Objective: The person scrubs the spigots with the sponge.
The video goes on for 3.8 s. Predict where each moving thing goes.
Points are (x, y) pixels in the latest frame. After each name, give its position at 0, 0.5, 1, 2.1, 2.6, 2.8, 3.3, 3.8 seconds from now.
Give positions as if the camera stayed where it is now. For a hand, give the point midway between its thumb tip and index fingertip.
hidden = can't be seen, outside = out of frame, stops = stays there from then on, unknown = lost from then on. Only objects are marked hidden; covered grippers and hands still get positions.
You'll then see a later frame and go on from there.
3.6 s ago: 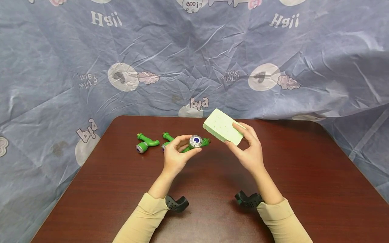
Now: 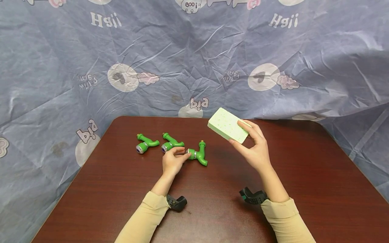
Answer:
light green sponge: (228, 126) (228, 126) (228, 126) (228, 127) (220, 130) (215, 133) (210, 138) (219, 131)
green spigot: (171, 142) (171, 142) (171, 143) (178, 139) (195, 140) (198, 144) (202, 144) (205, 144)
left hand: (191, 150) (171, 139) (171, 145) (175, 142) (190, 141) (195, 142) (199, 143) (200, 144)
right hand: (240, 132) (239, 132) (239, 132) (239, 133) (231, 135) (227, 139) (221, 144) (230, 137)

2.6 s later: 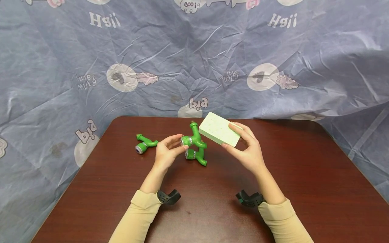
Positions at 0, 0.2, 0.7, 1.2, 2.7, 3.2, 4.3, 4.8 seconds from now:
light green sponge: (219, 130) (214, 133) (209, 138) (218, 131) (214, 134) (214, 133) (214, 135) (222, 131)
green spigot: (194, 140) (197, 144) (201, 144) (205, 144) (199, 146) (199, 146) (190, 136) (189, 134)
left hand: (189, 141) (194, 142) (198, 143) (199, 144) (199, 142) (199, 143) (191, 136) (185, 134)
right hand: (230, 135) (226, 139) (220, 144) (229, 137) (224, 140) (225, 139) (226, 141) (231, 138)

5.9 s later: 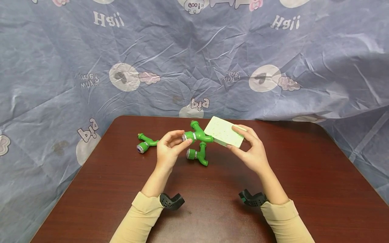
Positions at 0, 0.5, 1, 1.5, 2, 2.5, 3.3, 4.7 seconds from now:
light green sponge: (224, 133) (226, 131) (221, 133) (218, 136) (219, 134) (230, 126) stops
green spigot: (198, 136) (199, 138) (198, 141) (200, 148) (206, 151) (209, 149) (210, 149) (206, 141)
left hand: (192, 137) (197, 144) (201, 148) (204, 149) (210, 154) (211, 155) (212, 155) (201, 144)

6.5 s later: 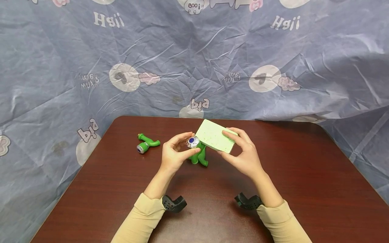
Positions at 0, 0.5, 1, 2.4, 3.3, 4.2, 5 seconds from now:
light green sponge: (215, 136) (216, 136) (217, 136) (215, 147) (218, 149) (218, 143) (218, 142)
green spigot: (195, 146) (193, 145) (195, 145) (187, 144) (189, 144) (191, 145) (192, 144)
right hand: (227, 143) (228, 143) (228, 144) (226, 152) (229, 152) (230, 146) (230, 146)

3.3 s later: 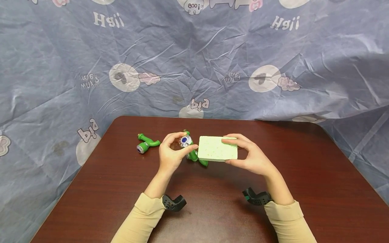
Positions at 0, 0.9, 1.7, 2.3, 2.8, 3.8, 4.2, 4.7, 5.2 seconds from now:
light green sponge: (218, 148) (217, 143) (217, 142) (217, 140) (210, 140) (221, 132) (210, 139) (224, 133) (219, 137)
green spigot: (188, 144) (191, 145) (192, 144) (193, 144) (189, 150) (197, 144) (191, 149) (196, 143) (194, 142)
right hand: (228, 152) (229, 146) (230, 146) (229, 145) (224, 145) (231, 139) (223, 145) (235, 138) (231, 141)

